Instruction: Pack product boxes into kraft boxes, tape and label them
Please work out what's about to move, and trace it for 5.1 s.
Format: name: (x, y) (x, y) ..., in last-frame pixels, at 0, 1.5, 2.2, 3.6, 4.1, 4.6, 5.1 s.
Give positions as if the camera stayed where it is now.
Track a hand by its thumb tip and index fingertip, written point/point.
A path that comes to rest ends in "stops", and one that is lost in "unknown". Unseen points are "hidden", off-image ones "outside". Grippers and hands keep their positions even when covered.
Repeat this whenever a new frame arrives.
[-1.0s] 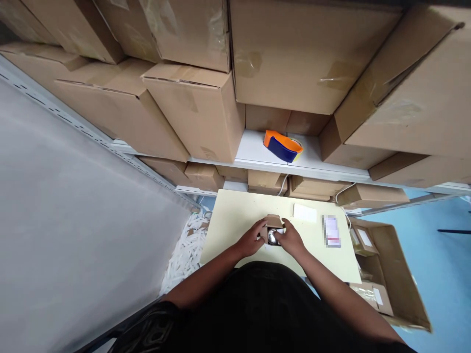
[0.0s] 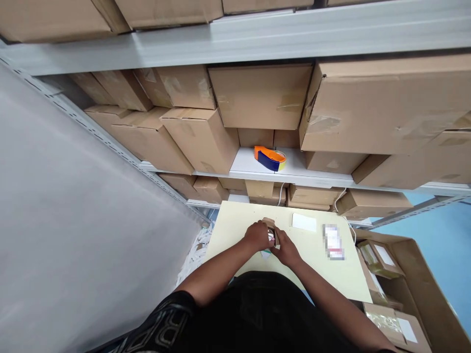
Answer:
green and white product box: (269, 236) (269, 217) (269, 217) (269, 217) (269, 217) (269, 217) (274, 215)
pink bottle with silver lid: (271, 236) (261, 228) (256, 228) (262, 228) (271, 236) (299, 247) (314, 250)
left hand: (274, 242)/(271, 232) (259, 226)/(261, 217) (258, 224)/(257, 210) (265, 226)/(260, 217) (275, 243)/(276, 223) (271, 202)/(268, 208) (274, 202)/(272, 205)
right hand: (272, 247)/(274, 226) (266, 252)/(271, 234) (271, 244)/(265, 233) (262, 251)/(272, 238) (277, 224)/(283, 212) (303, 235)/(312, 226) (319, 241)/(326, 234)

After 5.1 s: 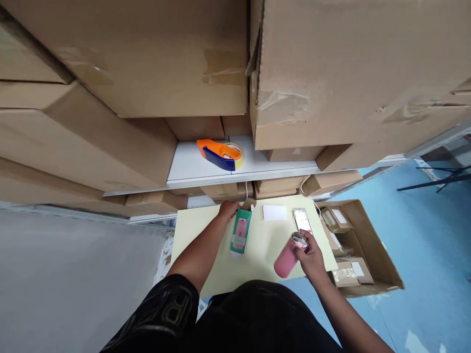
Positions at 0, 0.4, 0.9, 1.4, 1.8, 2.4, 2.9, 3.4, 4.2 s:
green and white product box: (241, 228) (232, 235) (230, 251) (233, 253) (236, 248) (237, 245) (238, 243) (237, 240) (200, 226)
pink bottle with silver lid: (290, 255) (259, 227) (243, 237) (240, 244) (242, 243) hidden hidden hidden hidden
left hand: (241, 203)/(239, 208) (232, 230)/(230, 233) (234, 242)/(232, 245) (231, 244)/(233, 245) (235, 236)/(230, 219) (236, 247)/(239, 243) (238, 255)/(242, 249) (240, 254)/(235, 234) (198, 238)/(193, 222)
right hand: (293, 244)/(299, 231) (270, 222)/(280, 203) (241, 241)/(247, 223) (249, 246)/(252, 226) (249, 249)/(244, 238) (248, 247)/(249, 232) (248, 246)/(246, 238) (246, 252)/(243, 233) (209, 237)/(211, 222)

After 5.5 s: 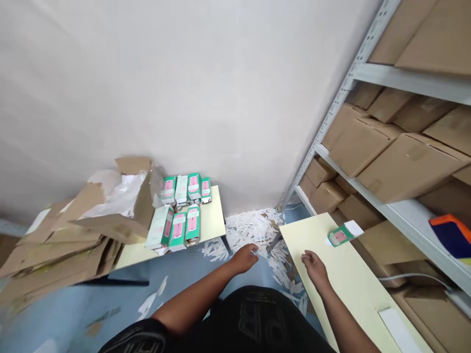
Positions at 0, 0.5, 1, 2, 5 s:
orange and blue tape dispenser: (450, 235) (448, 234) (442, 229) (352, 300) hidden
kraft box with white labels: (55, 224) hidden hidden hidden (31, 225)
left hand: (256, 258)/(258, 251) (279, 254)/(280, 252) (317, 258)/(317, 258) (316, 254)/(316, 255) (56, 226)/(57, 227)
right hand: (304, 255)/(303, 251) (450, 246)/(468, 246) (453, 235)/(458, 238) (358, 305)/(360, 304) outside/(15, 282)

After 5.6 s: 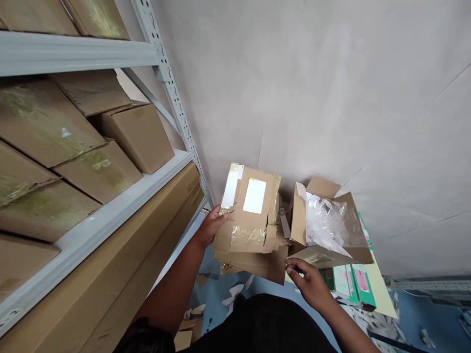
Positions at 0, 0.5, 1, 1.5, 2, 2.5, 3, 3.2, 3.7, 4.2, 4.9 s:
kraft box with white labels: (249, 211) (326, 247) outside outside outside outside outside outside outside outside outside
left hand: (229, 214)/(231, 206) (292, 253)/(290, 233) outside outside outside outside outside outside outside outside outside
right hand: (289, 268)/(285, 263) (374, 281)/(360, 265) outside outside outside outside outside outside outside outside outside

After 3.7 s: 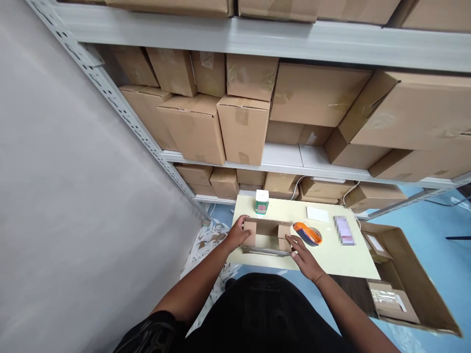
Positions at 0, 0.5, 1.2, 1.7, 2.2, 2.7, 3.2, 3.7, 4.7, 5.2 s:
orange and blue tape dispenser: (308, 233) (308, 233) (308, 233) (305, 232) (289, 231) (266, 231) stops
left hand: (251, 232)/(250, 219) (256, 239)/(258, 231) (256, 234)/(254, 236) (257, 231)/(260, 232) (257, 228)/(259, 230) (249, 221)/(252, 228) (252, 222)/(253, 227) (252, 221)/(252, 227) (247, 235)/(247, 225) (261, 245)/(255, 223)
right hand: (291, 252)/(286, 238) (289, 247)/(286, 240) (287, 242)/(286, 235) (305, 235)/(307, 234) (291, 229)/(293, 237) (265, 230)/(273, 235) (266, 229)/(273, 234) stops

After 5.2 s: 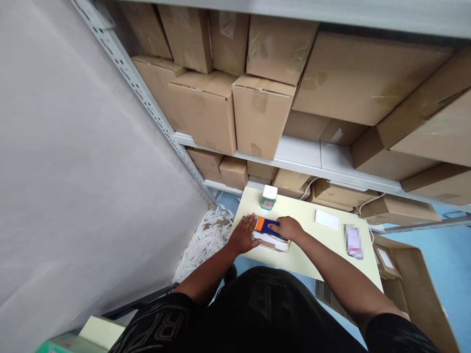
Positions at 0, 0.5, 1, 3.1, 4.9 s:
orange and blue tape dispenser: (268, 227) (310, 241) (307, 254) (317, 243) (317, 243)
kraft box with white labels: (269, 239) (271, 234) (271, 232) (274, 242) (283, 249)
right hand: (267, 227)/(276, 229) (309, 237)/(318, 246) (302, 242)/(311, 253) (299, 249)/(297, 250) (298, 235)/(299, 244)

